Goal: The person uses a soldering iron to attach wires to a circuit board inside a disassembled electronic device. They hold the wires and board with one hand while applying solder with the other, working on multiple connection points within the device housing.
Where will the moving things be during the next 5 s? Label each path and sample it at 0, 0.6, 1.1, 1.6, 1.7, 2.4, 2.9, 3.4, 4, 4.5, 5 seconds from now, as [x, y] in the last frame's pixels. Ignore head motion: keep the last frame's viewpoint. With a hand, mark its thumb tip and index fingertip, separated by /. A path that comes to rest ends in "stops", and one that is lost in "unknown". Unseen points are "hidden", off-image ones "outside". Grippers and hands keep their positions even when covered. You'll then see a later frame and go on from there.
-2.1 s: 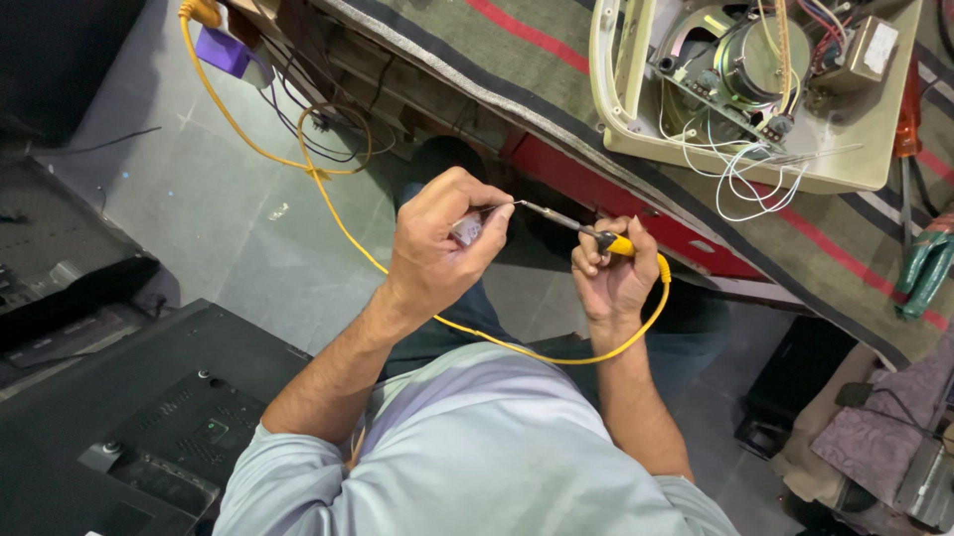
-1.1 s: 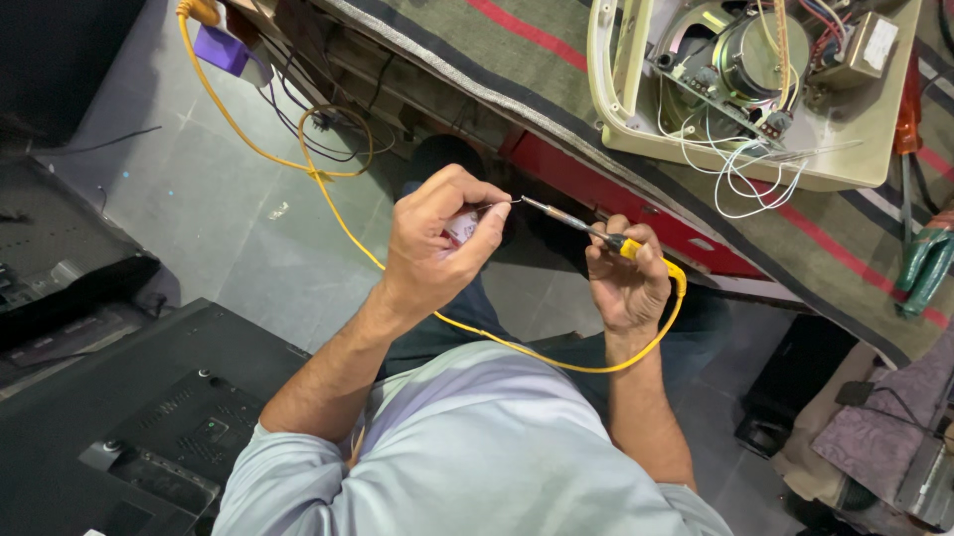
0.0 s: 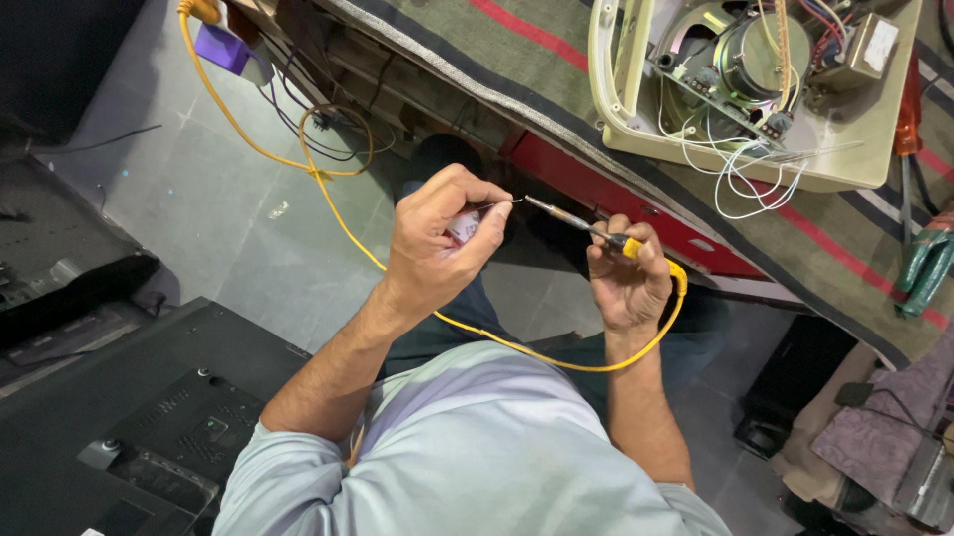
yellow-handled soldering iron: [619, 241] [625, 243] [624, 249] [625, 249] [625, 249] [627, 249] [625, 248] [635, 248] [658, 289] [661, 294] [670, 293]
small solder wire spool: [464, 225] [476, 227] [477, 236] [481, 237] [481, 237] [491, 237] [492, 237] [506, 236] [525, 289] [549, 298] [550, 299]
right hand: [647, 250]/[632, 235] [652, 251]/[635, 237] [653, 256]/[636, 245] [655, 253]/[636, 242] [656, 253]/[636, 242] [665, 246]/[638, 245] [667, 241]/[635, 243] [677, 239]/[643, 244] [710, 271]/[664, 294] [711, 270]/[667, 296] [720, 269]/[678, 295]

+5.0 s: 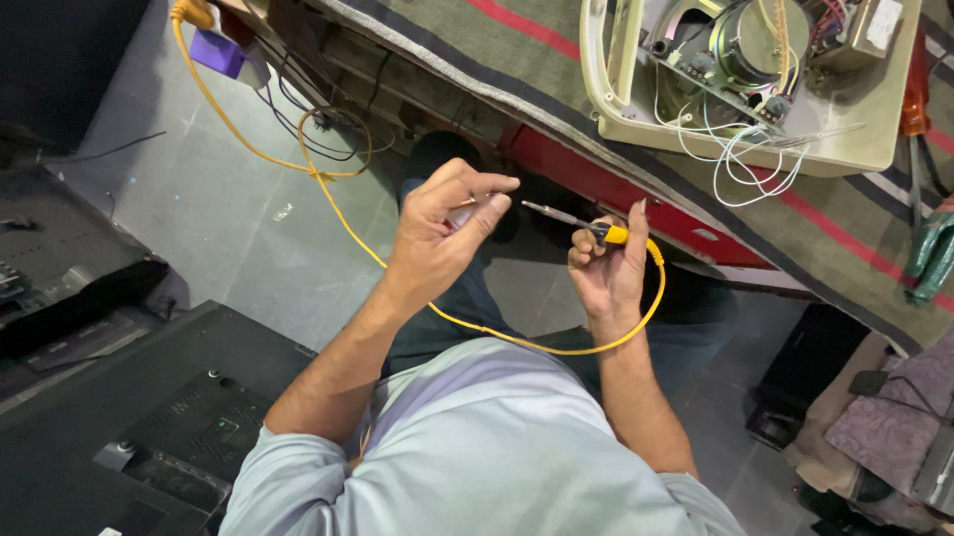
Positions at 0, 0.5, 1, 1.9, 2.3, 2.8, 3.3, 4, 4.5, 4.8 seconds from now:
yellow-handled soldering iron: [602, 232] [596, 231] [568, 228] [544, 219] [576, 217] outside outside outside outside outside
small solder wire spool: [461, 216] [430, 210] [359, 201] [337, 189] [326, 191] outside outside outside outside outside
left hand: [505, 205]/[512, 185] [475, 192]/[474, 188] [413, 182]/[417, 175] [378, 169]/[379, 158] [370, 170]/[366, 144] outside outside outside outside outside
right hand: [646, 207]/[609, 233] [643, 209]/[604, 233] [619, 214]/[593, 222] [579, 212]/[566, 210] [616, 231]/[598, 209] outside outside outside outside outside

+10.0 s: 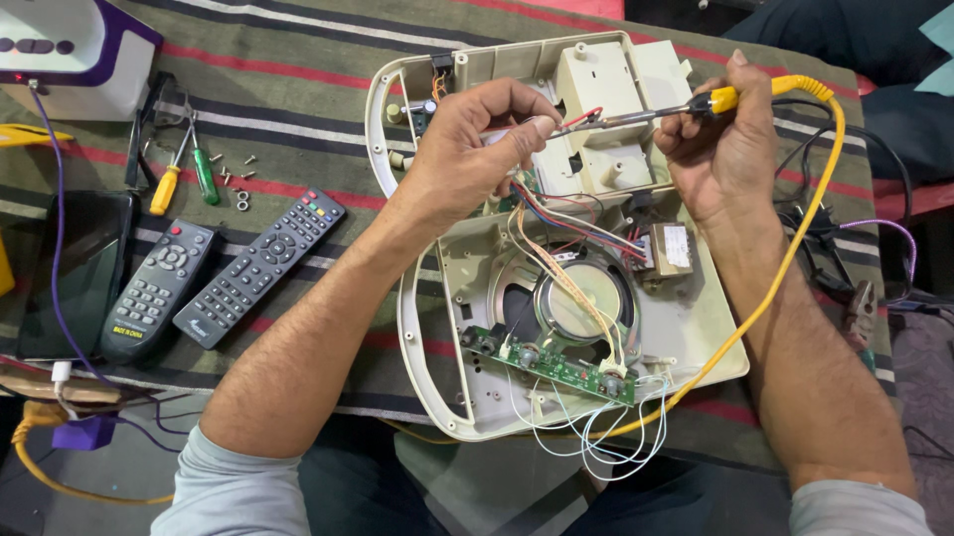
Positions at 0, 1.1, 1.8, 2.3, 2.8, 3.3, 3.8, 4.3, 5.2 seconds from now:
yellow-handled soldering iron: [702, 104] [703, 103] [701, 100] [701, 100] [747, 128] [737, 113] [728, 99] [720, 86] [680, 112]
small solder wire spool: [495, 136] [496, 135] [497, 136] [401, 69] hidden hidden hidden hidden hidden
left hand: [549, 128]/[556, 121] [548, 127]/[555, 121] [549, 127]/[554, 120] [450, 49]/[454, 59] [430, 59]/[436, 82] [453, 77]/[457, 98] [460, 69]/[465, 89] [483, 59]/[487, 67] [509, 79]/[500, 90]
right hand: [748, 58]/[713, 97] [749, 57]/[715, 96] [747, 54]/[712, 93] [750, 49]/[715, 94] [825, 90]/[769, 123] outside/[905, 337] outside/[926, 309] [791, 79]/[744, 76] [746, 94]/[704, 104]

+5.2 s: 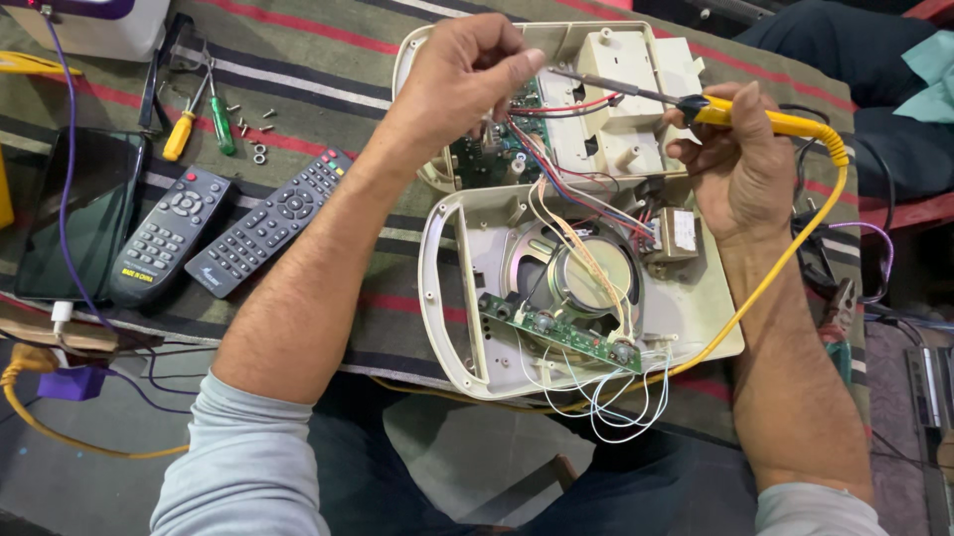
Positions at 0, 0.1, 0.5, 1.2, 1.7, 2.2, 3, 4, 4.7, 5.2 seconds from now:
yellow-handled soldering iron: [696, 107] [697, 106] [693, 108] [709, 109] [711, 111] [712, 114] [702, 86] [686, 134] [669, 126] [672, 127]
small solder wire spool: hidden hidden hidden hidden hidden hidden [498, 82] [571, 118] [580, 136] [592, 152]
left hand: [541, 56]/[529, 68] [528, 49]/[522, 63] [547, 65]/[536, 74] [559, 67]/[539, 88] [557, 70]/[538, 85] [561, 86]/[548, 96] [547, 83]/[546, 76] [613, 133]/[604, 117] [631, 154]/[619, 135] [636, 170]/[627, 146]
right hand: [761, 94]/[719, 102] [762, 94]/[722, 96] [755, 95]/[715, 105] [776, 81]/[729, 102] [778, 82]/[730, 107] [777, 85]/[728, 113] [777, 82]/[725, 76] [643, 166]/[652, 137] [630, 164]/[639, 138] [624, 172]/[631, 153]

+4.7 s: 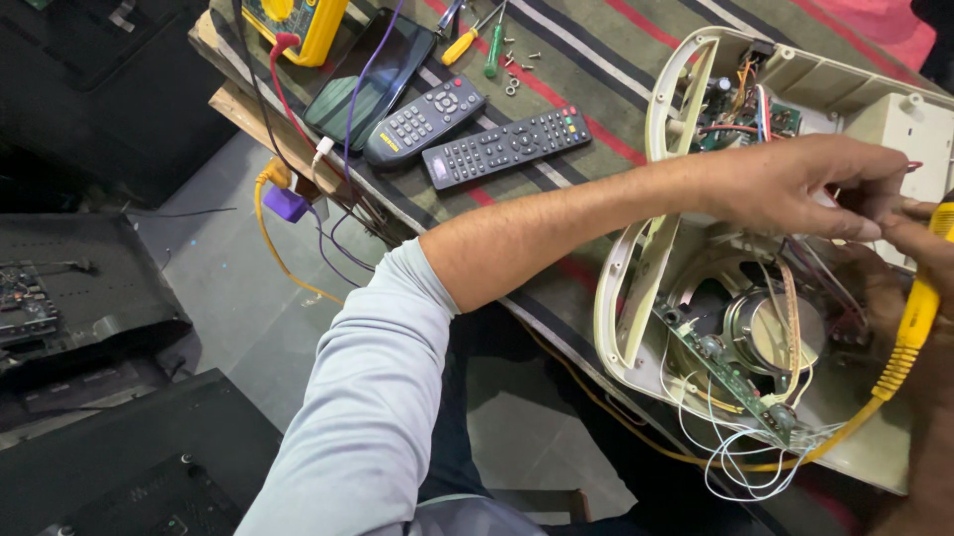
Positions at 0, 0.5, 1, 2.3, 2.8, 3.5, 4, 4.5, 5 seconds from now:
yellow-handled soldering iron: [942, 226] [950, 229] outside outside outside outside outside outside outside
small solder wire spool: [824, 195] [832, 217] hidden hidden hidden hidden hidden hidden hidden
left hand: [879, 236]/[873, 212] [878, 255]/[882, 227] [877, 243]/[889, 218] [880, 223]/[887, 204] [865, 170]/[899, 155] [858, 186]/[885, 176] [843, 225]/[857, 216] [833, 235]/[840, 226] [837, 232]/[843, 227]
right hand: [863, 247]/[894, 224] [853, 252]/[880, 235] [913, 251]/[908, 232] [903, 243]/[921, 241] outside outside outside outside outside

